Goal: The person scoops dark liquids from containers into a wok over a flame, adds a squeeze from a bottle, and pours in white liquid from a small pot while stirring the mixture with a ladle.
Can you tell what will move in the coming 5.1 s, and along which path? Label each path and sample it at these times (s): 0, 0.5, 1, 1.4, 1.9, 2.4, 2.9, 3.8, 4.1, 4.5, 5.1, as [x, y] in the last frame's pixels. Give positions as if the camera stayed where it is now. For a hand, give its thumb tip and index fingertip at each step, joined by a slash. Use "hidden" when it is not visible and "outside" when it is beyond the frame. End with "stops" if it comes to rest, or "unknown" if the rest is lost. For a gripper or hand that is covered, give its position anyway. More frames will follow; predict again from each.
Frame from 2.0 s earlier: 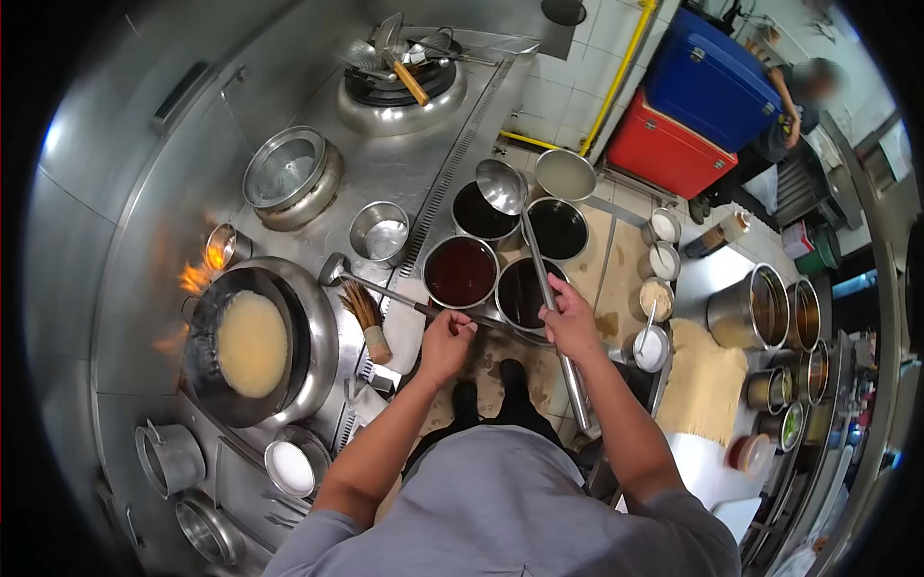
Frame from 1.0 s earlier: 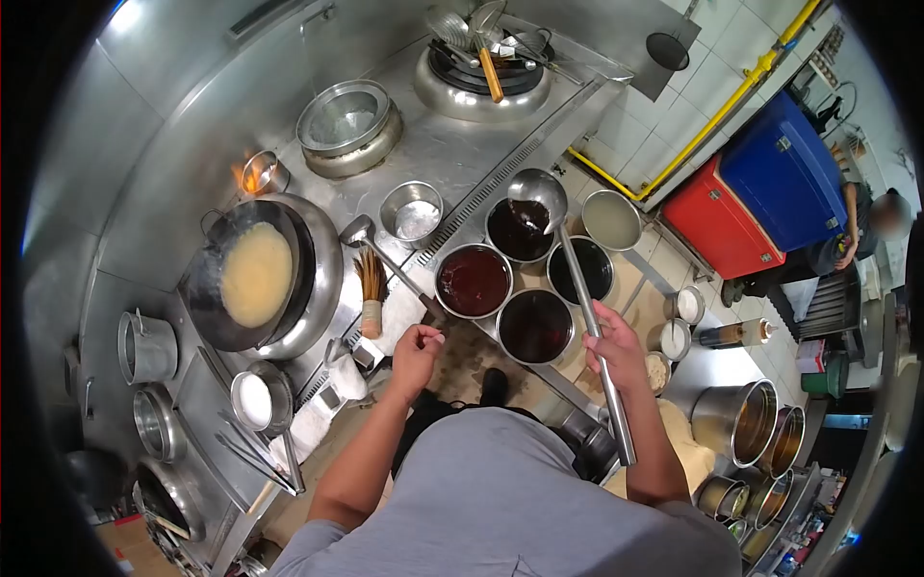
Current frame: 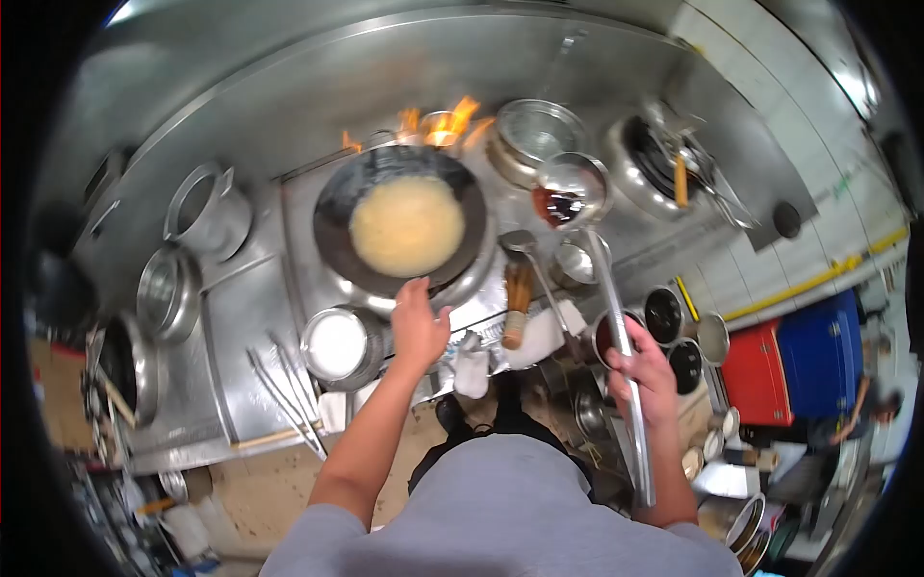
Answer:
long steel ladle: [603, 274] [446, 239] [454, 249] [451, 249] [449, 237] [476, 243] [678, 374] [700, 424] [709, 425] [712, 422] [564, 314]
left hand: [444, 308]/[424, 281] [437, 306]/[427, 292] [440, 296]/[437, 300] [441, 299]/[436, 297] [440, 330]/[426, 292] [475, 349]/[454, 305] [620, 407]/[640, 359] [665, 415]/[676, 388] [671, 420]/[682, 391] [661, 434]/[666, 405] [523, 355]/[517, 317]
right hand: [623, 360]/[621, 317] [469, 261]/[464, 244] [485, 270]/[474, 252] [475, 281]/[468, 261] [493, 292]/[477, 262] [493, 294]/[492, 262] [661, 455]/[669, 422] [676, 469]/[691, 450] [694, 472]/[700, 452] [706, 473]/[709, 452] [601, 384]/[590, 344]

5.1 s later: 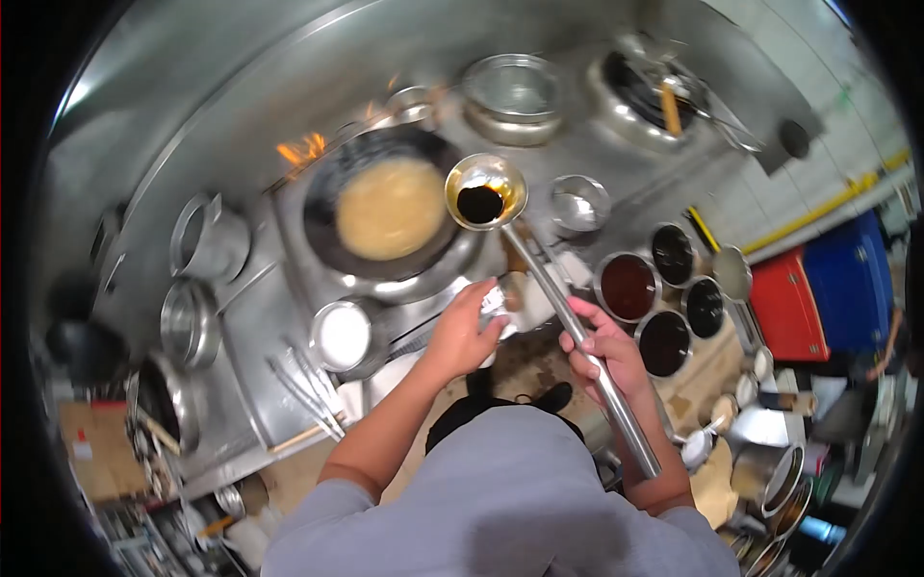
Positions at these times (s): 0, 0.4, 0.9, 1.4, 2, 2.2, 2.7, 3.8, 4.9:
long steel ladle: [536, 271] [412, 193] [480, 238] [704, 325] [704, 317] [724, 311] [629, 239] [449, 233] [353, 571]
left hand: [503, 321]/[492, 281] [417, 335]/[404, 303] [466, 353]/[459, 322] [658, 336]/[670, 305] [665, 322]/[670, 291] [656, 331]/[656, 301] [492, 311]/[476, 283] [383, 406]/[353, 394] [366, 565]/[360, 557]
right hand: [588, 344]/[572, 300] [452, 302]/[447, 249] [490, 318]/[500, 271] [688, 379]/[701, 348] [697, 369]/[703, 339] [717, 375]/[722, 342] [650, 347]/[655, 293] [476, 267]/[453, 238] [411, 562]/[387, 559]

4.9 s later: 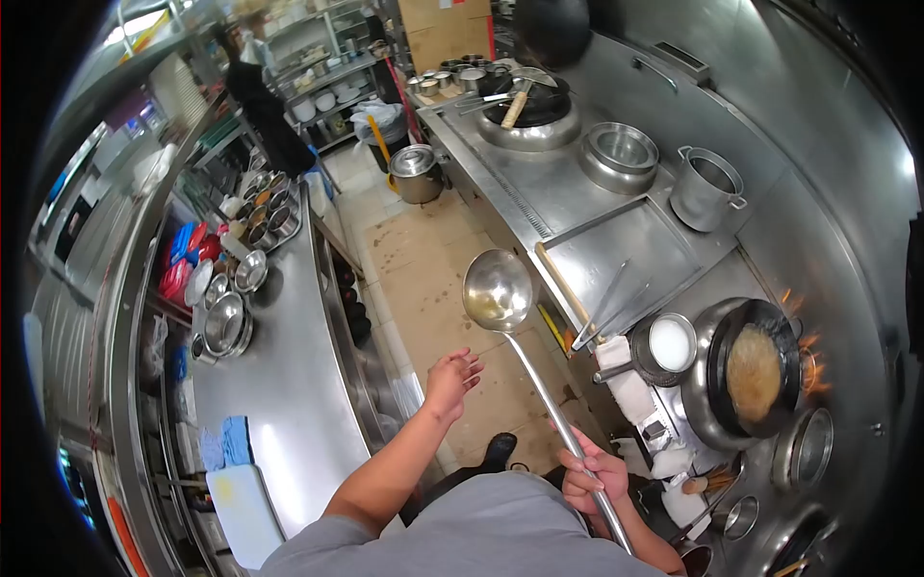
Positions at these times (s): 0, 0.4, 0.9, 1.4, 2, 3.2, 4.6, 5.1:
long steel ladle: [534, 378] [637, 415] [614, 456] [574, 477] [568, 463] [681, 459] outside outside
left hand: [466, 361]/[469, 351] [561, 352]/[564, 342] [517, 415]/[520, 403] [507, 421]/[511, 413] [495, 416]/[498, 403] [638, 366]/[641, 363] outside outside
right hand: [593, 461]/[562, 424] [637, 517]/[630, 468] [639, 535]/[625, 497] [615, 542]/[595, 508] [610, 534]/[588, 498] [648, 547]/[662, 507] outside outside

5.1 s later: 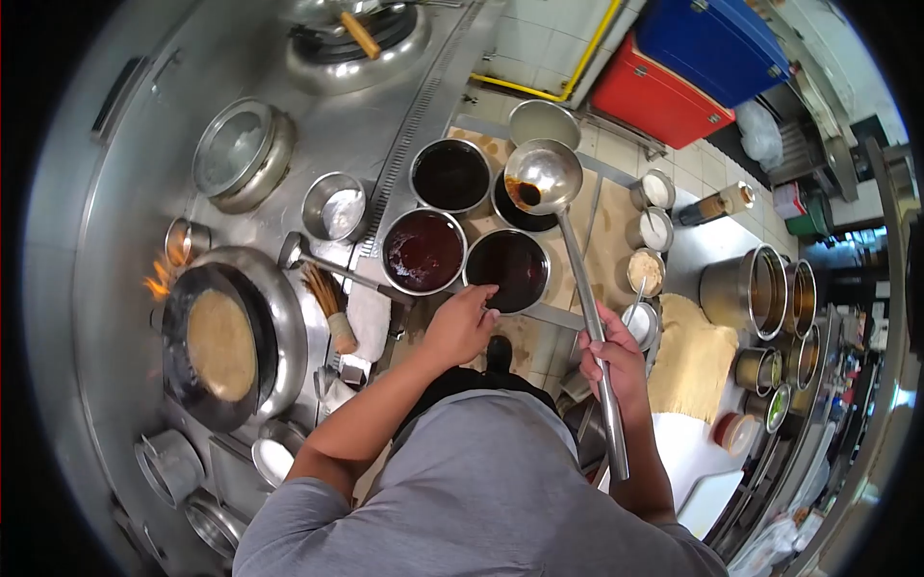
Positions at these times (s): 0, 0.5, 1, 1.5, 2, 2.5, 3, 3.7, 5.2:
long steel ladle: [576, 263] [580, 263] [591, 266] [297, 353] [244, 351] [600, 232] [606, 186] [267, 329] [206, 363]
left hand: [493, 314]/[494, 289] [504, 339]/[499, 314] [493, 357]/[487, 332] [356, 394]/[346, 375] [355, 395]/[360, 381] [598, 285]/[599, 262] [630, 240]/[622, 222] [317, 389]/[296, 374] [330, 422]/[311, 404]
right hand: [594, 347]/[591, 302] [593, 335]/[594, 291] [628, 338]/[615, 295] [374, 417]/[348, 363] [304, 400]/[278, 365] [594, 319]/[598, 304] [646, 334]/[626, 301] [364, 396]/[336, 346] [294, 400]/[258, 375]

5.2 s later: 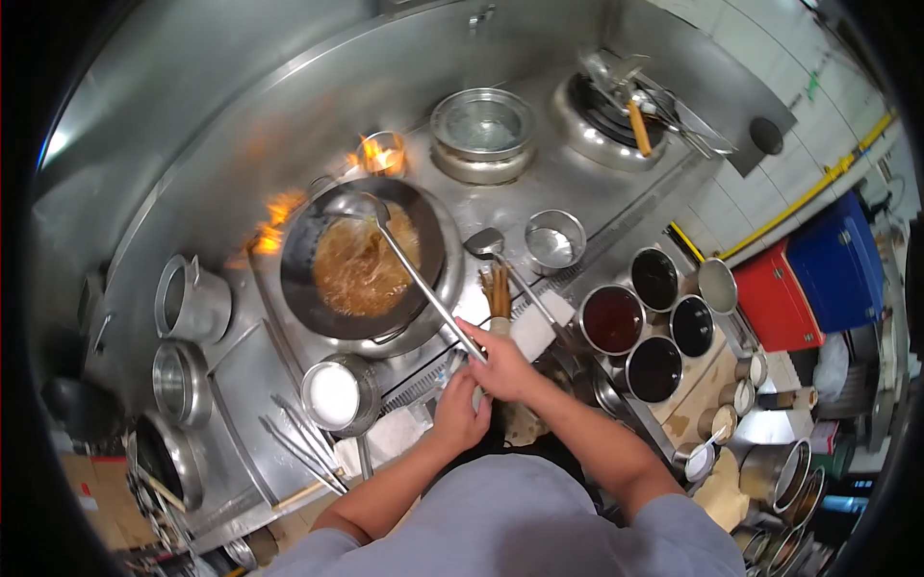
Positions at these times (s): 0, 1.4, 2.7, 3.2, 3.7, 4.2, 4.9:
long steel ladle: [409, 267] [828, 443] [378, 351] [378, 328] [374, 322] [376, 267] [272, 533]
small dark sauce bottle: [768, 401] [779, 387] [329, 344] [337, 340] [335, 337] [334, 345] [304, 556]
left hand: [487, 399]/[482, 373] [789, 404]/[791, 386] [340, 355]/[322, 356] [346, 348]/[330, 355] [343, 345]/[328, 351] [343, 350]/[317, 341] [301, 564]/[287, 567]
right hand: [473, 360]/[460, 317] [793, 507]/[797, 477] [473, 423]/[440, 390] [471, 381]/[439, 359] [470, 371]/[436, 351] [473, 340]/[441, 301] [347, 529]/[329, 524]

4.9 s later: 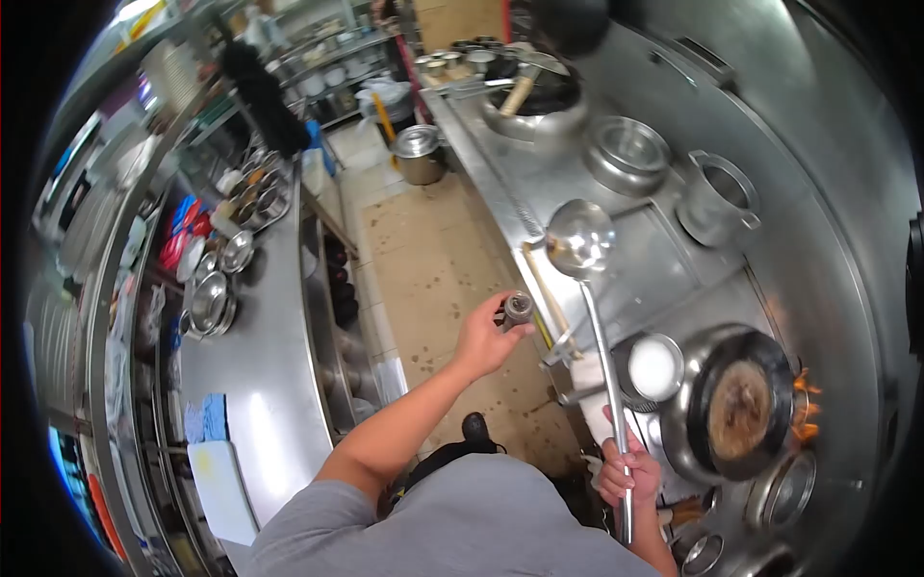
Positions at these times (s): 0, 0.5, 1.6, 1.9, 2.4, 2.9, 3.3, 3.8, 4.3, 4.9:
long steel ladle: [596, 325] [402, 252] [371, 107] [367, 108] [325, 159] [283, 302] [270, 405] [278, 552] outside hidden
small dark sauce bottle: [514, 312] [345, 262] [331, 138] [331, 136] [285, 205] [262, 369] [284, 482] outside outside outside
left hand: [530, 328]/[519, 299] [360, 266]/[346, 252] [341, 136]/[329, 136] [341, 133]/[329, 134] [296, 200]/[284, 201] [271, 364]/[259, 364] [290, 472]/[279, 478] outside outside outside
right hand: [632, 456]/[609, 411] [480, 337]/[451, 310] [424, 115]/[407, 125] [418, 113]/[403, 125] [388, 154]/[369, 168] [346, 307]/[331, 314] [333, 383]/[316, 395] [310, 502]/[311, 518] outside outside

